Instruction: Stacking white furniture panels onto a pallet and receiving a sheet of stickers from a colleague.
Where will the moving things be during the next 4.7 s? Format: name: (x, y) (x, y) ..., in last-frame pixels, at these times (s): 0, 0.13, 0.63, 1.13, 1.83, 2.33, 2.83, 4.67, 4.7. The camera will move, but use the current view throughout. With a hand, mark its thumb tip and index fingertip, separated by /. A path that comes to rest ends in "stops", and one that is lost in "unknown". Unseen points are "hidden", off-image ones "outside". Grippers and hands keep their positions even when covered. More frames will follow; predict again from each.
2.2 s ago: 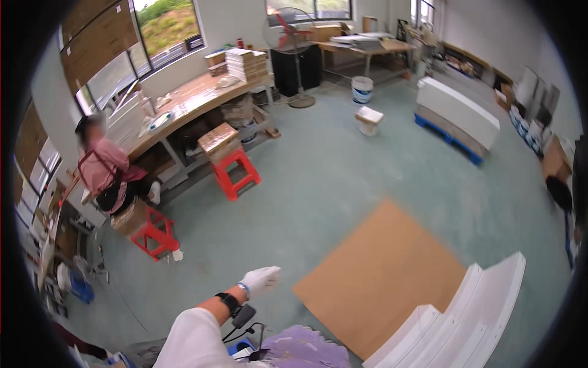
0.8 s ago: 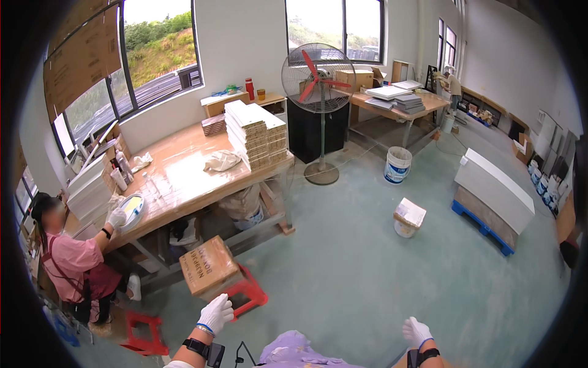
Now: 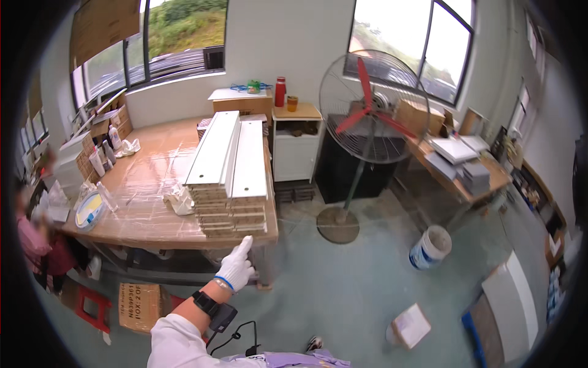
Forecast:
bundle of white furniture panels: (250, 158) (250, 158) (250, 158) (250, 150) (251, 163) (254, 180) (261, 171) (249, 183) (248, 183)
left hand: (245, 248)/(246, 255) (251, 227)/(251, 240) (246, 209)/(253, 217) (241, 200)/(242, 204) (233, 227)/(235, 228) (236, 234)/(238, 237) (260, 228)/(248, 239) (273, 215)/(230, 227) (273, 215)/(229, 225)
right hand: outside (410, 318)/(409, 320) (322, 194)/(320, 197) (255, 115)/(256, 117) (258, 128)/(261, 138) (253, 133)/(252, 139) (259, 121)/(256, 134) (256, 124)/(245, 134) (256, 121)/(243, 131)

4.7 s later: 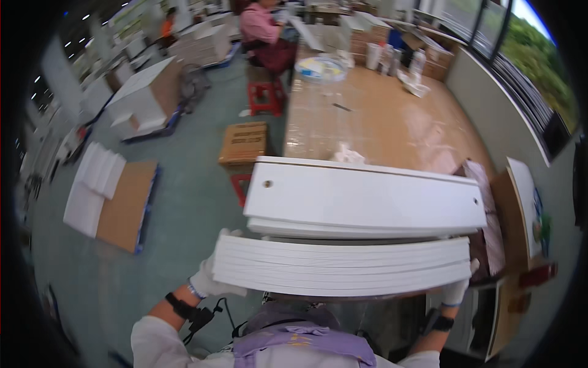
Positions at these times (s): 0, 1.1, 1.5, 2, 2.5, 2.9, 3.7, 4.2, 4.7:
bundle of white furniture panels: (340, 268) (174, 309) (125, 290) (90, 271) (72, 253) (70, 239) (89, 227) (93, 225) (100, 231)
left hand: (249, 294)/(237, 235) (127, 325)/(124, 292) (104, 320)/(105, 312) (82, 311)/(85, 311) (64, 280)/(68, 282) (62, 264)/(65, 267) (82, 247)/(86, 249) (87, 245)/(91, 247) (87, 247)/(91, 250)
right hand: (477, 263)/(458, 245) (249, 254)/(250, 245) (161, 216)/(163, 225) (99, 214)/(105, 222) (81, 207)/(85, 214) (78, 204)/(82, 210) (93, 200)/(99, 201) (97, 202)/(97, 200) (97, 212)/(99, 217)

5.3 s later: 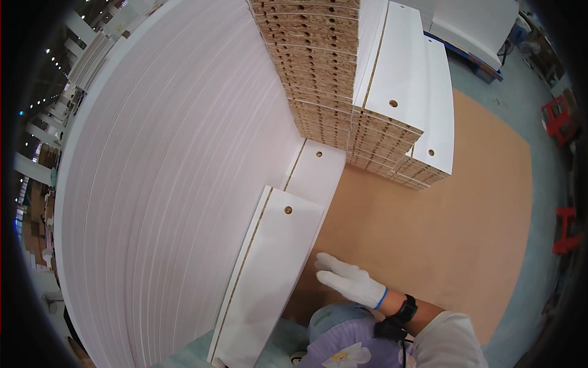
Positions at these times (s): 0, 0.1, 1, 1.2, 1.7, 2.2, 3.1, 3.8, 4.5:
bundle of white furniture panels: (260, 279) (260, 279) (274, 252) (279, 250) (269, 256) (271, 263) (279, 255) (279, 256) (278, 248)
left hand: (218, 357)/(236, 354) (218, 356)/(235, 352) (219, 327)/(239, 314) (216, 322)/(238, 307) (215, 321)/(237, 304) (234, 318)/(242, 307) (251, 309)/(253, 305) (244, 317)/(248, 308) (258, 328)/(245, 313)
right hand: (323, 273)/(322, 256) (309, 273)/(312, 251) (308, 217)/(315, 223) (310, 211)/(316, 220) (296, 230)/(301, 240) (293, 250)/(300, 255) (280, 283)/(278, 285) (298, 232)/(305, 240) (323, 176)/(334, 180)

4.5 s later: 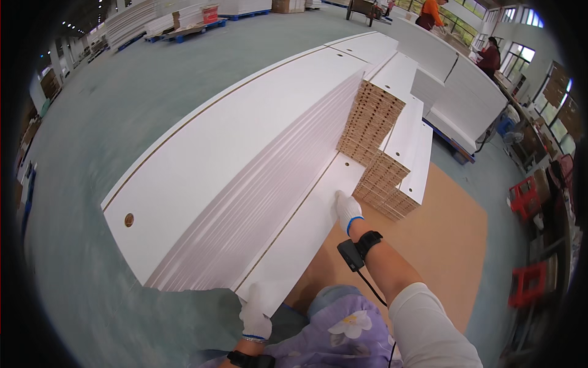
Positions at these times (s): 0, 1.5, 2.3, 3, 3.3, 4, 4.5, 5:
bundle of white furniture panels: (301, 230) (309, 229) (336, 227) (336, 227) (336, 227) hidden hidden hidden
left hand: (262, 302)/(254, 284) (249, 289)/(252, 284) unknown
right hand: (338, 192)/(340, 200) (273, 275)/(264, 289) (493, 361)/outside unknown

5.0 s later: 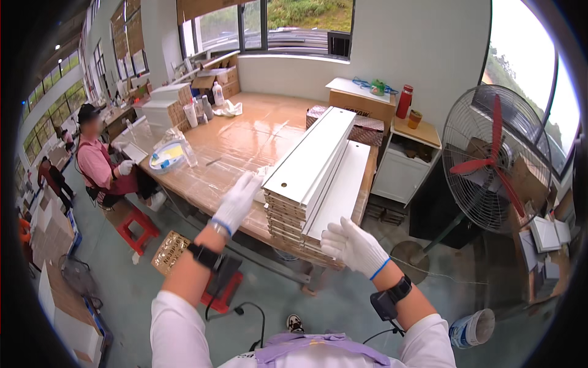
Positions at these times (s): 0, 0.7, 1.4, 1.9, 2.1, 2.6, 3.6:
bundle of white furniture panels: (314, 155) (313, 163) (274, 198) (277, 188) (287, 170) (299, 175) (214, 248)
left hand: (249, 194)/(257, 180) (277, 201)/(264, 197) (194, 247)/(204, 244) (185, 235)/(182, 232) (211, 229)/(190, 215) (212, 231)/(203, 223) (169, 330)/(142, 297)
right hand: (344, 221)/(328, 231) (319, 185)/(316, 196) (332, 135)/(343, 145) (344, 128)/(343, 140) (369, 124)/(353, 130) (378, 144)/(361, 147) (273, 171)/(266, 167)

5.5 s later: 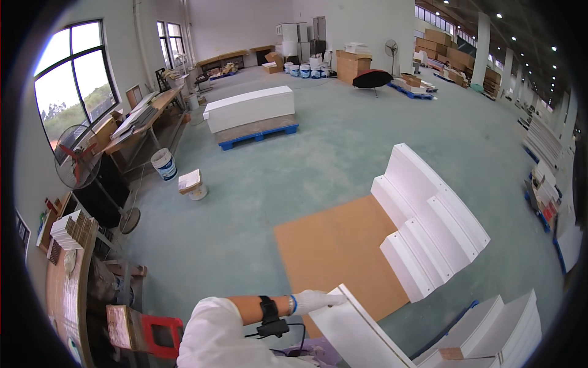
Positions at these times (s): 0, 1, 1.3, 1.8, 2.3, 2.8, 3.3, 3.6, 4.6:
bundle of white furniture panels: (367, 345) (463, 273) (468, 257) (465, 242) (464, 239) (458, 243) (462, 239) stops
left hand: (355, 304)/(344, 305) (442, 226)/(433, 234) (451, 212)/(442, 221) (450, 201)/(439, 207) (449, 200)/(439, 205) (449, 201)/(440, 204) (454, 213)/(452, 221) (450, 212)/(449, 221) (440, 203)/(430, 198)
right hand: outside (499, 308)/(483, 317) (496, 293)/(483, 301) (492, 283)/(481, 289) (489, 277)/(478, 287) (496, 283)/(486, 290) (484, 280)/(478, 278) (483, 281)/(478, 278) (491, 277)/(483, 280)

